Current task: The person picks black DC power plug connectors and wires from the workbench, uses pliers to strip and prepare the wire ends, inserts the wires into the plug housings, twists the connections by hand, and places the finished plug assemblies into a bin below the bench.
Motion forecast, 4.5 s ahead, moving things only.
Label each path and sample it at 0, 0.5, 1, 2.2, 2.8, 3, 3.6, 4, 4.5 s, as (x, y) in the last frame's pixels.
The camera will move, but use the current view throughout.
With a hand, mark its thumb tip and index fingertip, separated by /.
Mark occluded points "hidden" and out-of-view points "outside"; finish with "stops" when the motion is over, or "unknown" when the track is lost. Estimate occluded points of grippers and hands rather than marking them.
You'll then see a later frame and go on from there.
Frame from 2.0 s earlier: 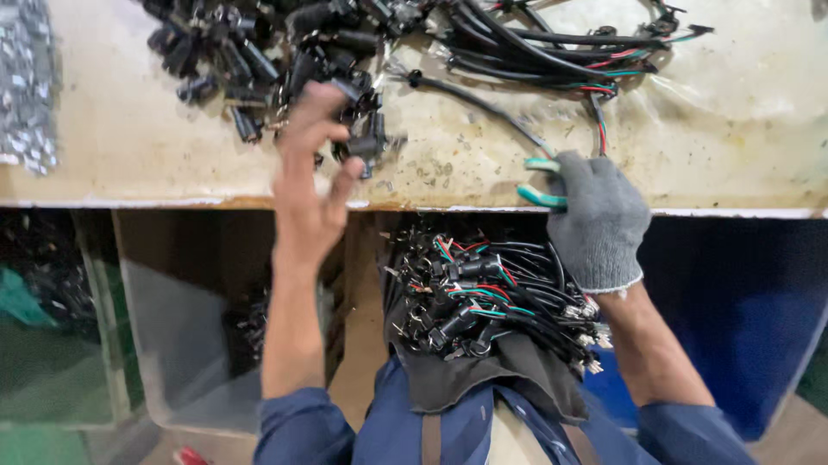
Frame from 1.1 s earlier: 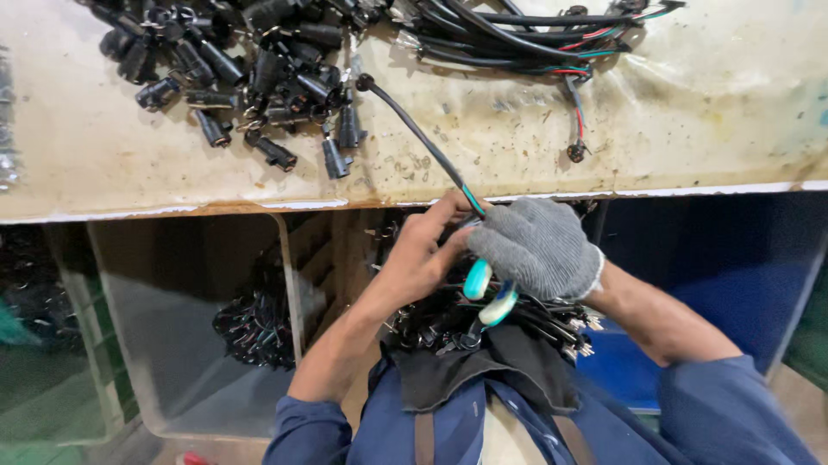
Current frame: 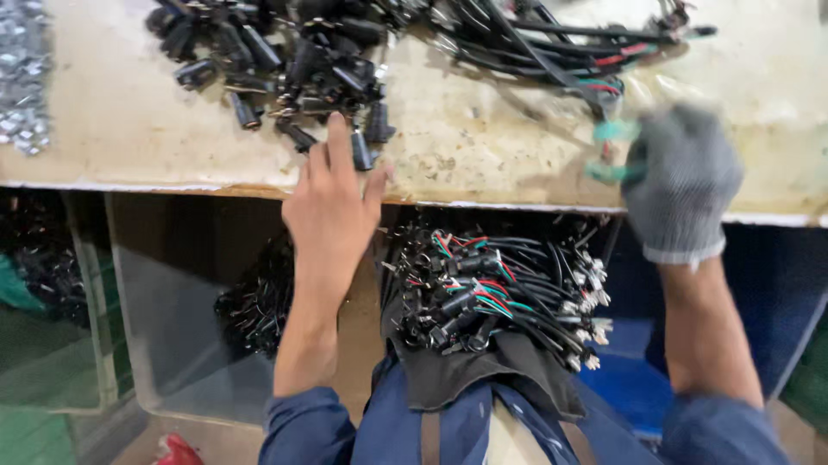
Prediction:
teal-handled pliers: (613, 152) (606, 174) (512, 294) (573, 202) (689, 215) (549, 282) (715, 170) (605, 56) (586, 153)
black plug housing: (360, 151) (418, 186) (490, 230) hidden hidden hidden hidden hidden hidden
black plug housing: (378, 121) (378, 121) (378, 121) (412, 132) (508, 225) (514, 237) (536, 249) hidden hidden
black sleeved cable: (543, 65) (547, 73) (500, 126) hidden hidden hidden hidden hidden hidden
black sleeved cable: (599, 112) (599, 112) (599, 112) (596, 118) (588, 138) (550, 152) (557, 164) (650, 364) hidden
black sleeved cable: hidden hidden hidden hidden hidden (531, 114) (531, 114) (525, 104) (518, 94)
left hand: (387, 170)/(345, 121) (428, 201)/(432, 149) (504, 233)/(510, 214) (402, 138)/(426, 117) (517, 237)/(533, 218) (534, 242)/(542, 211) (538, 254)/(547, 220) (547, 330)/(596, 302) (346, 144)/(336, 120)
right hand: (647, 136)/(638, 119) (615, 173)/(625, 159) (539, 254)/(532, 243) (585, 198)/(591, 183) (621, 181)/(637, 199) (542, 249)/(543, 232) (640, 189)/(649, 182) (588, 67)/(613, 72) (602, 159)/(605, 139)

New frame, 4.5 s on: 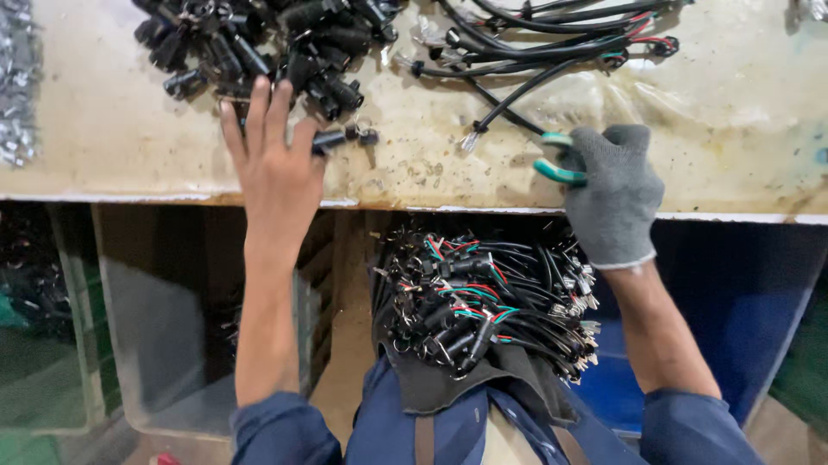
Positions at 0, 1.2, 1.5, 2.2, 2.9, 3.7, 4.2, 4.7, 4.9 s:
teal-handled pliers: (559, 158) (583, 242) (552, 211) (602, 139) (585, 124) (641, 190) (718, 249) (582, 88) (563, 142)
black plug housing: (329, 139) (475, 236) (476, 242) (451, 245) hidden hidden hidden hidden hidden
black plug housing: hidden hidden hidden hidden (350, 90) (472, 227) (493, 253) (468, 263) hidden
black sleeved cable: (492, 101) (470, 139) (468, 139) (462, 145) hidden hidden hidden hidden hidden
black sleeved cable: hidden hidden hidden hidden (506, 89) (525, 98) (447, 185) (618, 332) hidden
left hand: (324, 150)/(313, 126) (495, 250)/(496, 216) (493, 254)/(490, 215) (481, 263)/(475, 209) (325, 93)/(347, 65) (489, 247)/(494, 213) (507, 275)/(514, 237) (449, 291)/(495, 259) (411, 227)/(452, 214)
right hand: (575, 163)/(576, 143) (520, 218)/(529, 208) (511, 222)/(525, 213) (530, 165)/(547, 160) (588, 125)/(606, 120) (583, 163)/(594, 146) (598, 225)/(599, 219) (591, 99)/(604, 76) (574, 153)/(592, 132)

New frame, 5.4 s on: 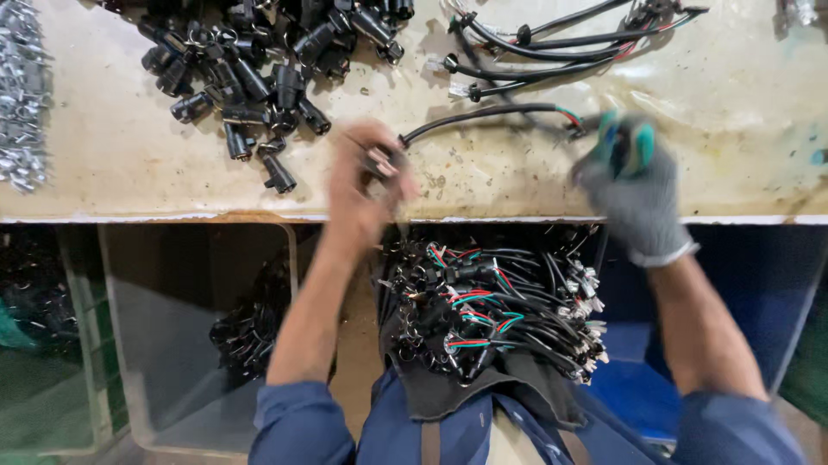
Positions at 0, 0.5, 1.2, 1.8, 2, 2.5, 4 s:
teal-handled pliers: (625, 145) (552, 214) (495, 131) (497, 165) (511, 183) (536, 139) (721, 242)
black plug housing: (380, 165) (481, 253) (471, 279) hidden hidden hidden hidden
black plug housing: hidden hidden hidden hidden hidden (465, 172) (477, 244)
black sleeved cable: (498, 90) (469, 156) (458, 177) hidden hidden hidden hidden
black sleeved cable: (485, 112) (485, 112) (445, 123) (447, 154) (452, 157) (459, 104) (449, 174)
left hand: (410, 169)/(390, 138) (501, 265)/(498, 229) (510, 306)/(526, 241) (444, 189)/(455, 176) (364, 43)/(387, 11) (481, 188)/(471, 148) (506, 247)/(510, 231)
right hand: (578, 147)/(582, 124) (508, 229)/(514, 212) (525, 137)/(521, 110) (511, 161)/(510, 144) (530, 193)/(529, 173) (522, 145)/(538, 121) (613, 221)/(612, 238)

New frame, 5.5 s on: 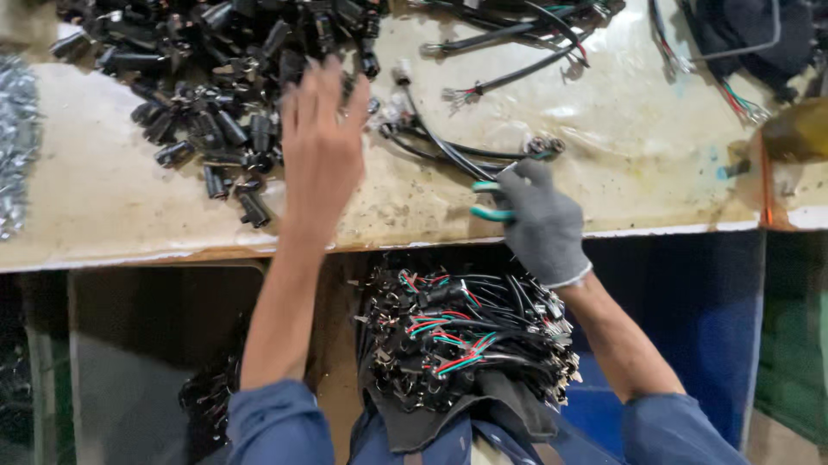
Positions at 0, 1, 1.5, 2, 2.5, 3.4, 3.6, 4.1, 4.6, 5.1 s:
teal-handled pliers: (490, 201) (511, 198) (543, 239) (573, 179) (494, 185) (561, 171) (485, 282) (645, 210) (556, 172) (516, 223)
black plug housing: hidden (450, 233) (443, 247) (431, 254) hidden hidden hidden hidden hidden hidden
black plug housing: hidden hidden hidden hidden hidden (450, 222) (444, 243) (460, 265) hidden hidden
black sleeved cable: (453, 155) (443, 157) (437, 158) (435, 168) hidden hidden hidden hidden hidden hidden
black sleeved cable: hidden (425, 121) (425, 121) (425, 121) (420, 131) (425, 152) (390, 205) (419, 197) (532, 368) hidden
left hand: (348, 116)/(364, 81) (456, 245)/(467, 227) (463, 252)/(465, 232) (442, 256)/(456, 220) (438, 232)/(411, 221) (462, 238)/(467, 211) (469, 249)/(469, 224) (488, 279)/(489, 245) (422, 372)/(442, 331) (366, 44)/(352, 12)
right hand: (510, 203)/(505, 182) (507, 201)/(519, 180) (502, 229)/(499, 227) (517, 166)/(530, 146) (505, 181)/(505, 159) (505, 194)/(511, 183) (472, 257)/(471, 244) (542, 221)/(547, 237) (547, 175)/(547, 149) (530, 227)/(525, 201)

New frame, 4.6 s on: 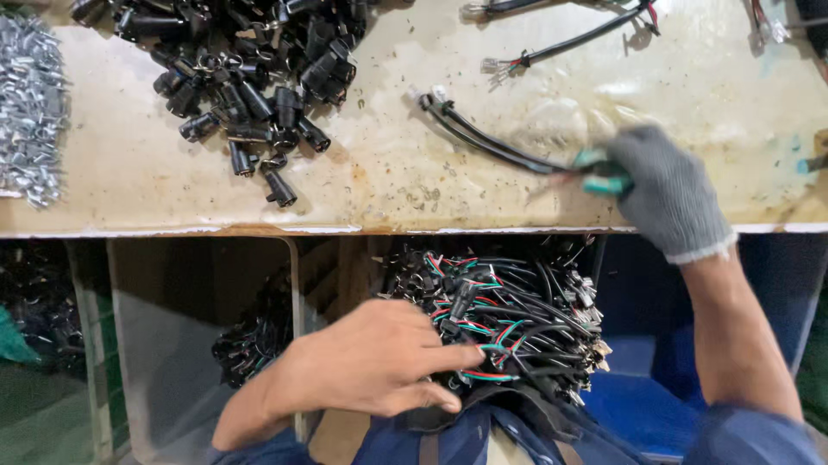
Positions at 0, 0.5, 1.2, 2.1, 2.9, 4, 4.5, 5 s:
teal-handled pliers: (599, 173) (549, 225) (513, 309) (523, 252) (579, 250) (694, 276) (579, 184) (555, 228)
black plug housing: hidden outside (482, 258) (479, 263) (494, 269) (489, 289) (440, 377) hidden
black plug housing: hidden hidden (363, 124) (363, 124) (363, 124) (363, 124) (363, 124) (392, 164)
black sleeved cable: (505, 149) (499, 129) (491, 153) (487, 162) (480, 166) (486, 189) (542, 382) hidden
left hand: (443, 380)/(465, 341) (398, 21)/outside (500, 278)/(513, 232) (497, 276)/(496, 233) (510, 285)/(514, 247) (509, 308)/(510, 271) (457, 324)/(457, 262) (421, 175)/(402, 155)
right hand: (589, 176)/(592, 147) (565, 229)/(561, 203) (516, 275)/(515, 264) (516, 248)/(524, 234) (520, 238)/(539, 227) (585, 262)/(584, 283) (590, 184)/(585, 159) (557, 230)/(568, 215)

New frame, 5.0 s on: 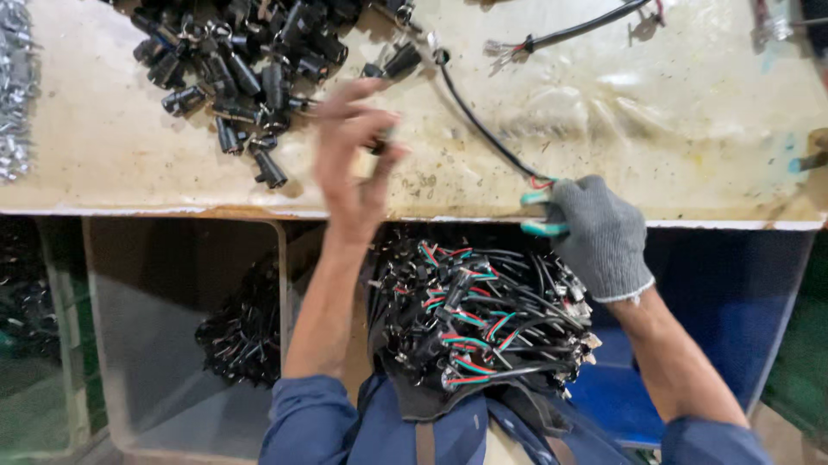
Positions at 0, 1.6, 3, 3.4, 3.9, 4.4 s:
teal-handled pliers: (542, 213) (607, 21) (572, 232) (697, 237) (534, 157) (534, 214)
black sleeved cable: hidden hidden (474, 149) (490, 161) (582, 373) hidden
black sleeved cable: hidden hidden (506, 118) (506, 118) (493, 100) (496, 120)
black sleeved cable: (589, 26) (563, 35) (533, 169) stops
left hand: (406, 149)/(387, 127) (486, 324)/(496, 275) (508, 255)/(508, 226) (520, 281)/(520, 237) (470, 385)/(480, 347) (375, 30)/(381, 5)
right hand: (544, 215)/(556, 199) (591, 48)/(594, 34) (520, 225)/(526, 229) (576, 220)/(580, 227) (553, 152)/(550, 133) (539, 202)/(552, 187)

